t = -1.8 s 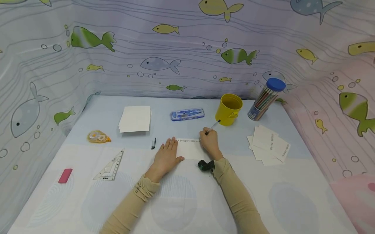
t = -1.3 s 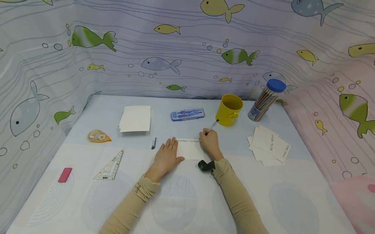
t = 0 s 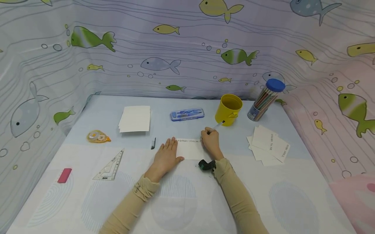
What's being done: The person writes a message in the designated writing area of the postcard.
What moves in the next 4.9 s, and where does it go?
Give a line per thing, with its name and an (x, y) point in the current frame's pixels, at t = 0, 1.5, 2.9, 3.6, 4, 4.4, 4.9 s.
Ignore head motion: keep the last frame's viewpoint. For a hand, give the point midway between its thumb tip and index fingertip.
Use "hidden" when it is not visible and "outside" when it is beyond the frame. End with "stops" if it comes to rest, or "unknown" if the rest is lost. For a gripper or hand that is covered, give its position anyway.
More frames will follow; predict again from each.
clear ballpoint pen with black grip: (213, 129) (220, 132) (223, 134) (223, 133) (224, 133) (224, 134) (221, 135)
pen cap with black clip: (154, 144) hidden hidden (156, 142) (163, 140) (170, 130) (181, 132)
right hand: (203, 135) (205, 130) (208, 131) (209, 131) (209, 130) (209, 130) (205, 130)

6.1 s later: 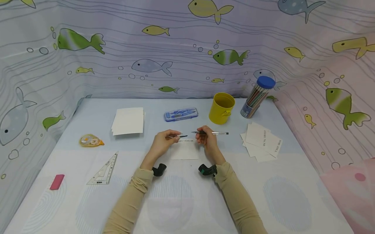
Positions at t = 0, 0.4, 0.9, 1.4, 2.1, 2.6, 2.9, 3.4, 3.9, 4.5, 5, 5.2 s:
clear ballpoint pen with black grip: (210, 133) (209, 133) (208, 134) (205, 135) (203, 136) stops
pen cap with black clip: (180, 136) (182, 137) (183, 138) (184, 137) (184, 138) (185, 137) (186, 137) stops
right hand: (198, 129) (196, 130) (195, 131) (192, 133) (190, 134) (189, 135) (188, 135) (189, 136) (189, 138) (190, 136) stops

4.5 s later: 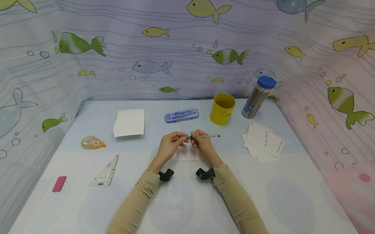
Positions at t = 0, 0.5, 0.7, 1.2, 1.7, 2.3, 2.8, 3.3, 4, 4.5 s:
clear ballpoint pen with black grip: (203, 136) (202, 137) (202, 137) (205, 135) (209, 134) (217, 131) (216, 133) (217, 133) (216, 134) (214, 134)
pen cap with black clip: (189, 137) (189, 137) (188, 137) (190, 134) (193, 132) (202, 127) (202, 130) (210, 126) stops
left hand: (183, 137) (182, 136) (182, 136) (178, 133) (178, 133) (172, 130) (170, 129) (168, 130) stops
right hand: (190, 137) (190, 136) (189, 135) (194, 131) (196, 129) (205, 124) (202, 127) (206, 129) (207, 130) (205, 135)

